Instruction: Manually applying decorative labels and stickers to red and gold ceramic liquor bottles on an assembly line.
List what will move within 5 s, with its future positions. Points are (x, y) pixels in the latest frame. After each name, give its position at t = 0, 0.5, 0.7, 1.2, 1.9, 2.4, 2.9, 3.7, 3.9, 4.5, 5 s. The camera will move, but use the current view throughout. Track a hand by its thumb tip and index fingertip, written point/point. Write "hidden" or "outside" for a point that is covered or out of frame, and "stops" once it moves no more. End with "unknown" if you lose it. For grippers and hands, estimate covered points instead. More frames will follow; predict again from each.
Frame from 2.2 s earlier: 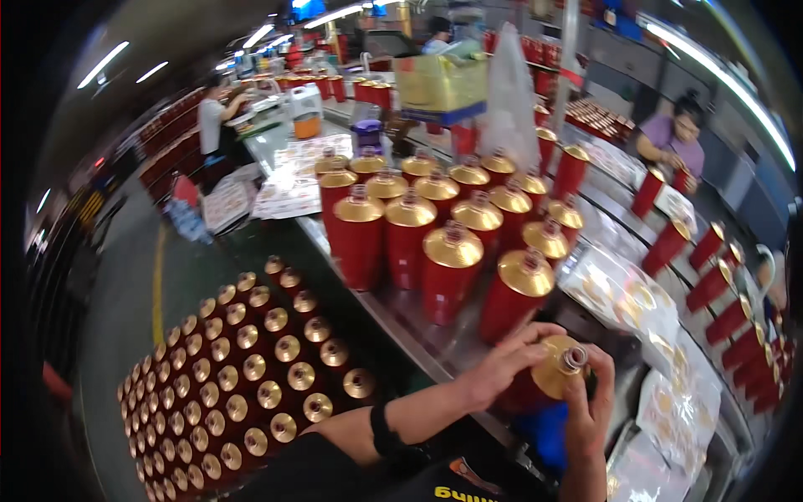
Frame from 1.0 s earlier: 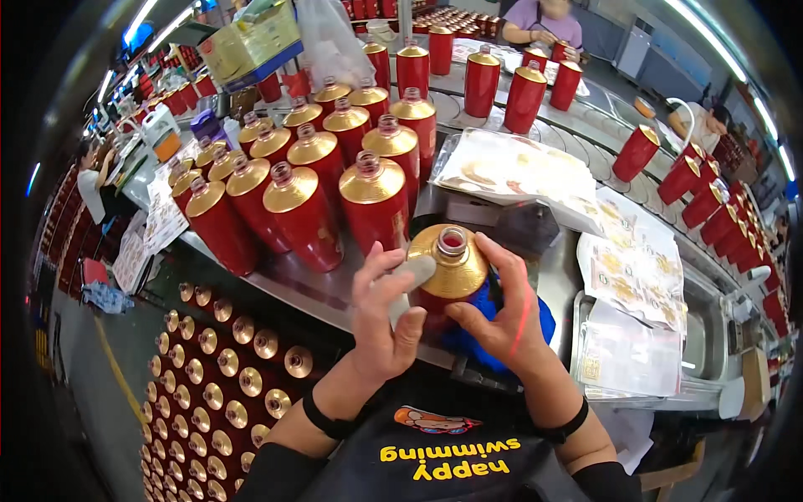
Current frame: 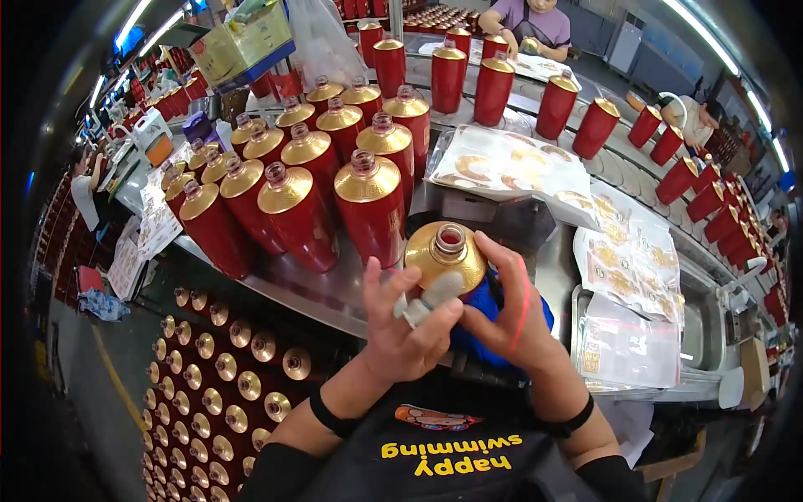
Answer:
green plastic scraper: (494, 287) (454, 291) (478, 288) (503, 256) (492, 262) (491, 262) (490, 260) (488, 262) (495, 241) (485, 209) (457, 214)
left hand: (445, 319)/(449, 300) (463, 295)/(401, 210) (461, 300)/(404, 211) (408, 263)/(413, 214) (417, 250)/(435, 219) (412, 239)/(439, 221) (412, 250)/(431, 218) (435, 280)/(421, 218) (445, 287)/(412, 220) (437, 285)/(415, 215) (427, 281)/(411, 211)
right hand: (461, 307)/(486, 238) (468, 322)/(458, 302) (476, 288)/(482, 270) (518, 225)/(507, 209) (501, 232)/(491, 221) (499, 233)/(489, 223) (496, 230)/(487, 223) (498, 231)/(493, 224) (493, 224)/(491, 203) (477, 203)/(482, 179) (463, 198)/(467, 178)

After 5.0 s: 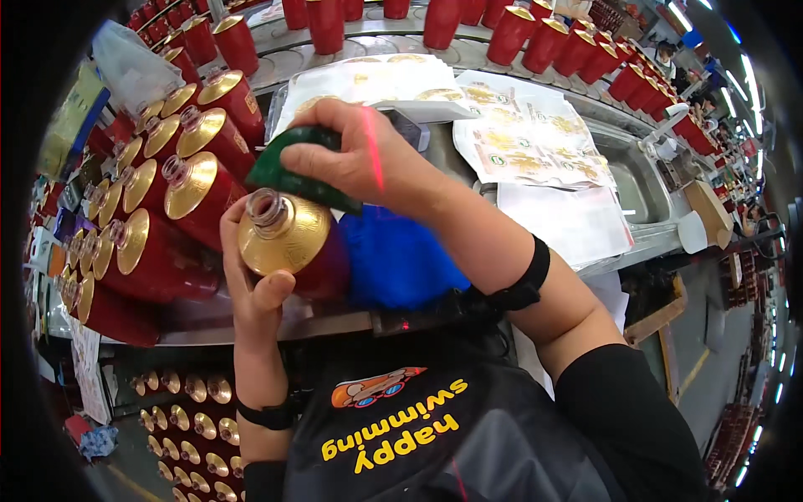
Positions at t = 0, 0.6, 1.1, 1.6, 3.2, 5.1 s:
red bottle with gold top: (295, 245) (293, 241) (293, 232) (286, 234) (288, 237) (289, 223)
green plastic scraper: (299, 173) (315, 171) (306, 157) (304, 174) (245, 173) (273, 260)
left hand: (286, 273)/(253, 194) (300, 282)/(272, 196) (291, 266)/(278, 189) (317, 275)/(261, 255) (280, 264)/(289, 186) (333, 244)/(244, 213)
right hand: (296, 153)/(299, 127) (310, 149)/(308, 124) (299, 150)/(294, 128) (300, 158)/(295, 144) (233, 175)/(221, 163) (321, 289)/(270, 277)

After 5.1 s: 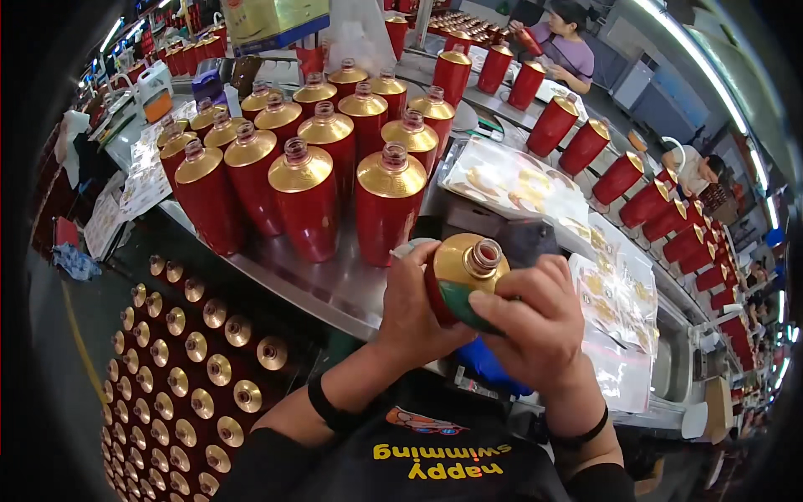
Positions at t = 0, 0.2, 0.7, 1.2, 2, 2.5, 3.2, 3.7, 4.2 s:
red bottle with gold top: (464, 276) (469, 281) (465, 280) (519, 323) (509, 302) (509, 302) (511, 303) (494, 304) (490, 303)
green plastic scraper: (467, 306) (534, 283) (536, 289) (562, 304) hidden hidden hidden hidden hidden
gold character decal label: hidden hidden hidden hidden (634, 289) (634, 289) (644, 290) (655, 358) hidden
left hand: (481, 313)/(437, 243) (478, 316)/(449, 236) (462, 325)/(425, 239) (549, 283)/(538, 274) (507, 262)/(509, 262) unknown
right hand: (480, 348)/(471, 322) (522, 290)/(532, 275) (537, 281)/(545, 263) (559, 318)/(565, 282) (659, 322)/(654, 310) (653, 306)/(651, 299) (661, 292)/(664, 294) (668, 354)/(671, 358) (639, 393)/(643, 390)

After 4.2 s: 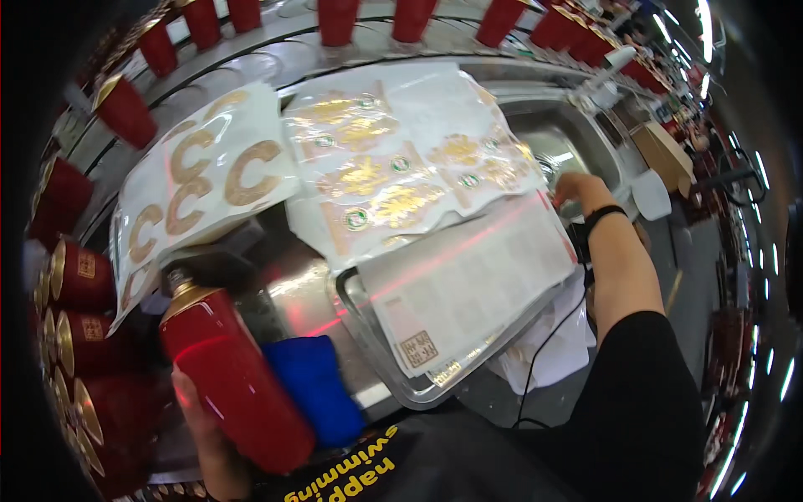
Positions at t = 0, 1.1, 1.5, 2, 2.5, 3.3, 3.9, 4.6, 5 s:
red bottle with gold top: (235, 376) (240, 367) (231, 386) (235, 379) (222, 387) (216, 373) (213, 376) (218, 392) (224, 393)
gold character decal label: hidden (252, 415) (252, 346) (253, 358) (250, 367) (253, 375) (251, 374) (244, 359) (243, 353)
left hand: (170, 373)/(216, 328) (179, 339)/(211, 291) (267, 418)/(190, 338) (287, 432)/(198, 349) (264, 454)/(202, 360) (290, 449)/(231, 383) (286, 443)/(226, 379) (260, 446)/(203, 360) (265, 439)/(208, 359)
right hand: (558, 207)/(561, 199) (215, 384)/(248, 355) (210, 314)/(217, 297) (247, 355)/(203, 320) (249, 364)/(202, 324) (253, 380)/(199, 337) (250, 377)/(197, 332) (246, 363)/(198, 314) (249, 371)/(203, 318)

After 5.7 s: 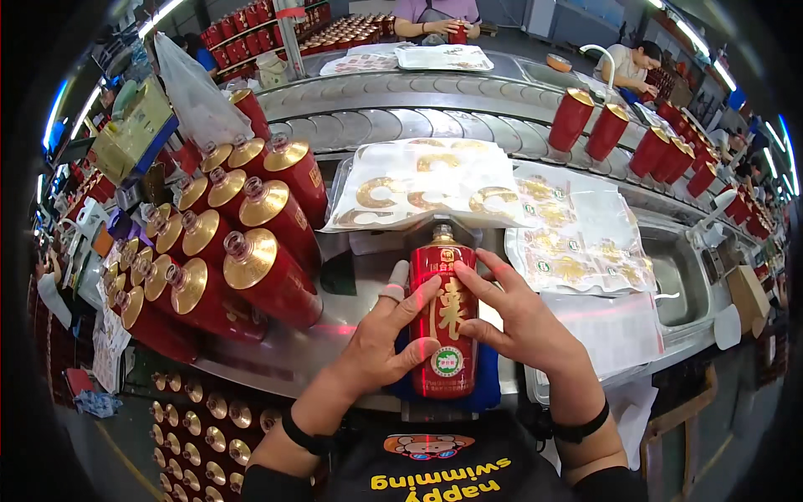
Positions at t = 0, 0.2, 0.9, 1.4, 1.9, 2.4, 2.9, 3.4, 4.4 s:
green plastic scraper: hidden hidden hidden (455, 301) (462, 322) (458, 325) (509, 279) (448, 404) (457, 317)
left hand: (438, 350)/(431, 279) (441, 350)/(434, 279) (437, 384)/(436, 283) (438, 382)/(412, 270) (436, 410)/(409, 315) (437, 404)/(412, 339) (457, 376)/(466, 300) (440, 390)/(409, 317) (444, 390)/(403, 315)
right hand: (464, 329)/(458, 267) (465, 328)/(457, 265) (463, 371)/(463, 274) (464, 300)/(469, 278) (462, 315)/(462, 292) (463, 307)/(462, 293) (510, 273)/(512, 266) (472, 392)/(470, 377) (470, 344)/(468, 323)

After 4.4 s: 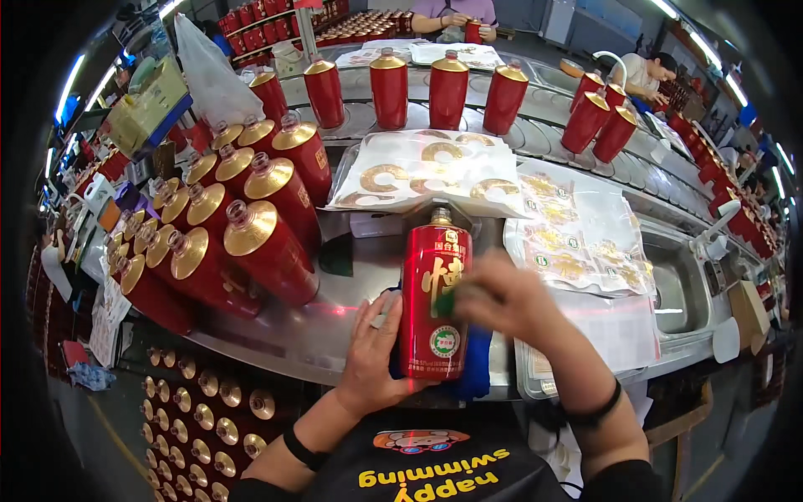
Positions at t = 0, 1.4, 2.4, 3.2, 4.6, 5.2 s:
green plastic scraper: (449, 301) (429, 390) (469, 341) (495, 295) (440, 307) (428, 319)
left hand: (433, 378)/(396, 296) (444, 377)/(397, 290) (445, 397)/(427, 316) (425, 315)/(439, 256) (433, 372)/(396, 289) (429, 368)/(397, 293)
right hand: (461, 328)/(459, 306) (464, 389)/(450, 378) (475, 334)/(479, 321) (496, 283)/(495, 271) (463, 348)/(452, 328) (461, 347)/(456, 331)

